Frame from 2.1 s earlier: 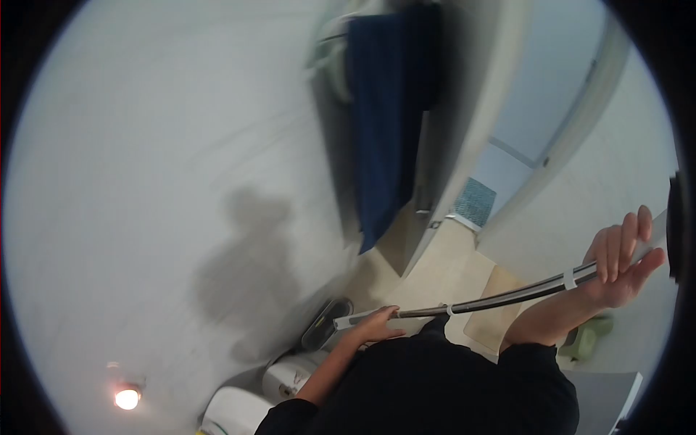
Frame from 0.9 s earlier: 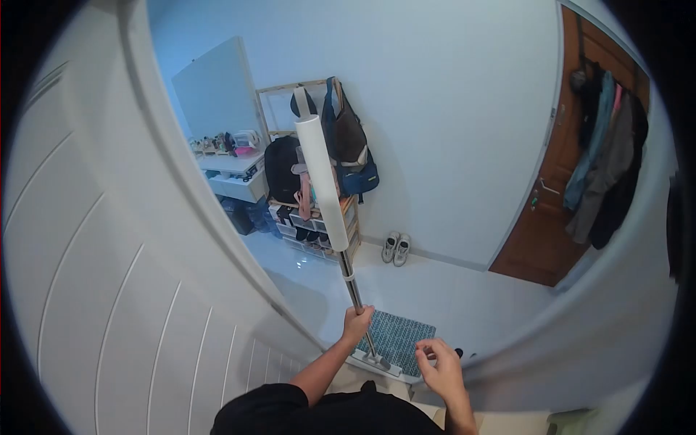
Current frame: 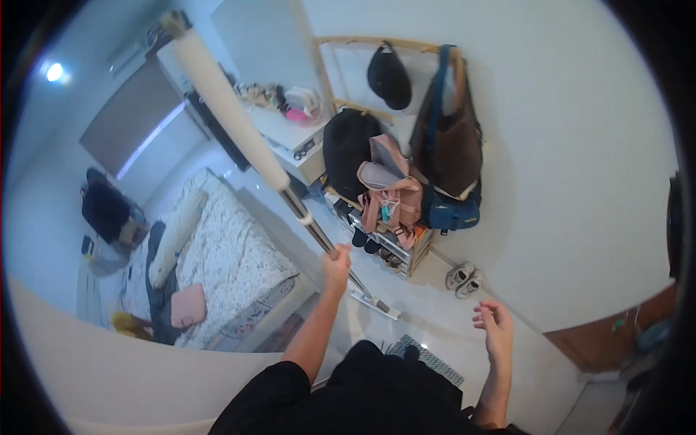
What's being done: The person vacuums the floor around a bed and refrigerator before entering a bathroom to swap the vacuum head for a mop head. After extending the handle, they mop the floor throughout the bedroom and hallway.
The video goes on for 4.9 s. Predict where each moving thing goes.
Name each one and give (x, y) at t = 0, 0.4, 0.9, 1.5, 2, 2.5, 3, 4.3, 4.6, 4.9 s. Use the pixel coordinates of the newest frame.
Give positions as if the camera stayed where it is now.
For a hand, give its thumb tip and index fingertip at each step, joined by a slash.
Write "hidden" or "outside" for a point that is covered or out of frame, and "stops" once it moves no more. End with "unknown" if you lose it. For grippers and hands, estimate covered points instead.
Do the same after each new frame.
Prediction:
long-handled flat mop: (308, 221) (240, 175) (227, 139) (195, 125) (183, 114) (172, 120) (163, 126) (135, 146) (141, 159) (142, 166)
left hand: (347, 245)/(344, 261) (284, 186)/(279, 198) (251, 144)/(247, 151) (213, 123)/(211, 128) (200, 114)/(198, 117) (186, 118)/(184, 120) (174, 124)/(172, 125) (158, 203)/(160, 204) (156, 195)/(157, 197) (140, 198)/(142, 200)
right hand: (485, 307)/(482, 304) (382, 212)/(382, 213) (310, 152)/(310, 153) (252, 120)/(253, 122) (238, 108)/(239, 110) (212, 108)/(213, 109) (179, 112)/(178, 112) (134, 145)/(134, 146) (143, 157)/(143, 158) (145, 160)/(146, 163)

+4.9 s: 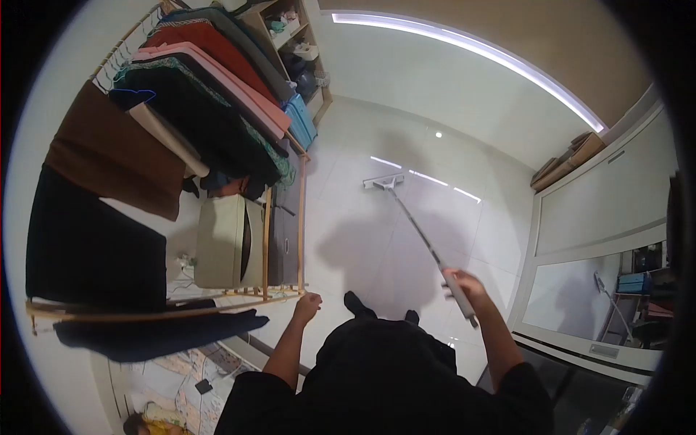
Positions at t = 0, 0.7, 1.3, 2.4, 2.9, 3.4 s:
long-handled flat mop: (426, 241) (390, 167) (424, 242) (412, 238) (368, 178) (416, 284)
left hand: (319, 297)/(320, 299) (298, 303)/(296, 307) (334, 246)/(333, 249) (313, 278)/(313, 282) (302, 297)/(301, 298) (301, 320)/(301, 324)
right hand: (457, 282)/(448, 271) (414, 214)/(421, 205) (474, 336)/(482, 341) (467, 314)/(477, 320) (390, 223)/(397, 232) (442, 378)/(449, 384)

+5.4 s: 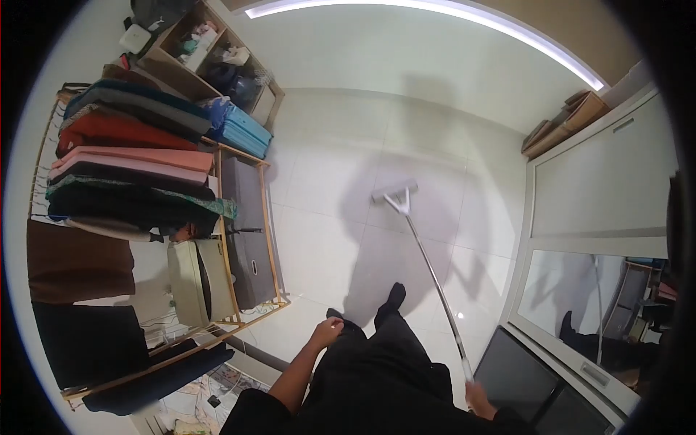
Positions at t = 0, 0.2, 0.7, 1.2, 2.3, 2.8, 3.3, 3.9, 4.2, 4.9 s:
long-handled flat mop: (437, 284) (414, 209) (410, 196) (437, 306) (424, 352) (446, 217) (414, 360) (479, 242) (461, 296) (492, 257)
left hand: (341, 323)/(340, 321) (343, 330)/(340, 328) (319, 340)/(316, 340) (334, 323)/(331, 319) (322, 332)/(321, 330) (289, 354)/(288, 353) (299, 346)/(298, 344) (334, 339)/(333, 333) outside/(323, 426) unknown
right hand: (469, 382)/(471, 387) (441, 288)/(445, 294) (426, 264)/(427, 269) (447, 409)/(448, 408) outside (440, 269)/(436, 285) outside (464, 293)/(464, 294) (441, 371)/(444, 370) (477, 310)/(474, 311)

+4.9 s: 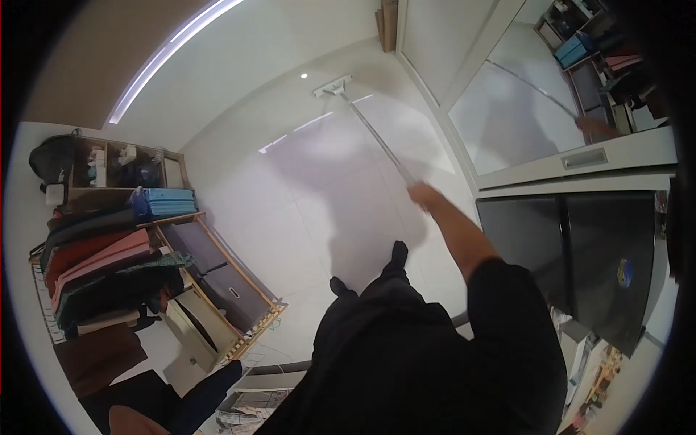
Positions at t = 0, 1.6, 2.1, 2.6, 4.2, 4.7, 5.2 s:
long-handled flat mop: (381, 141) (452, 234) (412, 109) (463, 251) (463, 155) (469, 263) (439, 210)
left hand: outside/(109, 418) (312, 310)/(308, 317) (351, 259)/(346, 273) (335, 288)/(328, 298) (419, 276)/(408, 284) (398, 288)/(389, 295) (339, 348)/(334, 352)
right hand: (408, 193)/(409, 197) (491, 335)/(496, 335) (438, 157)/(443, 169) (496, 353)/(506, 353) (496, 224)/(499, 234) (502, 358)/(505, 357) (463, 271)/(466, 283)

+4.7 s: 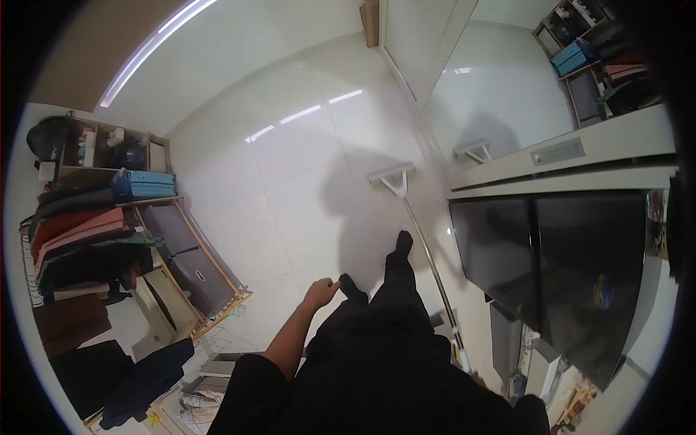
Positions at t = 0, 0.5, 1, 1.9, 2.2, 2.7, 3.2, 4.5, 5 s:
long-handled flat mop: (432, 265) (391, 204) (431, 307) (434, 303) (429, 262) (441, 304) (432, 206) (422, 281) (298, 262)
left hand: (337, 282)/(330, 289) (283, 338)/(279, 342) (324, 343)/(321, 345) (344, 353)/(337, 354) (349, 350)/(341, 350) (357, 339)/(349, 338) (352, 287)/(345, 289) (371, 327)/(367, 331) (294, 352)/(297, 354)
right hand: (459, 370)/(465, 369) (413, 271)/(417, 285) (459, 406)/(468, 409) (455, 372)/(460, 355) (450, 320)/(454, 305) (455, 391)/(462, 378) (463, 290)/(467, 275) (497, 349)/(496, 330) (360, 315)/(355, 295)

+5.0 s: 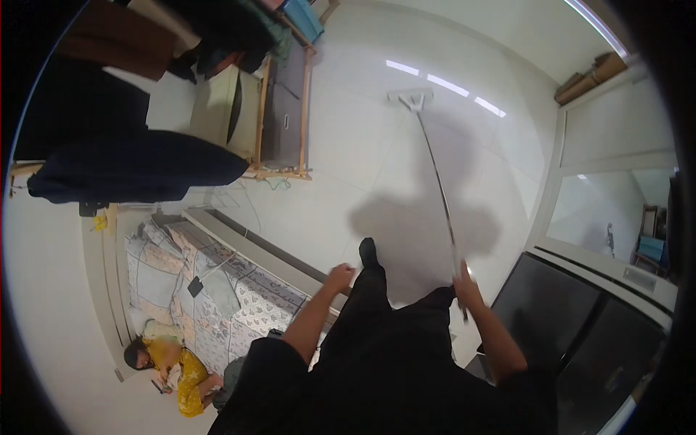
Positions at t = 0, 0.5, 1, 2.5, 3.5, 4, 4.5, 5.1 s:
long-handled flat mop: (442, 190) (388, 201) (356, 187) (415, 150) (476, 245) (462, 313) (468, 305) (428, 309)
left hand: (355, 268)/(351, 271) (294, 295)/(291, 299) (324, 248)/(323, 251) (312, 283)/(305, 282) (365, 321)/(357, 318) (375, 322)/(366, 318) (377, 326)/(369, 324) (358, 326)/(353, 324)
right hand: (455, 279)/(466, 259) (436, 290)/(443, 269) (400, 274)/(409, 261) (422, 206)/(429, 193) (468, 311)/(475, 296) (451, 400)/(460, 388) (462, 384)/(474, 368) (468, 392)/(477, 374)

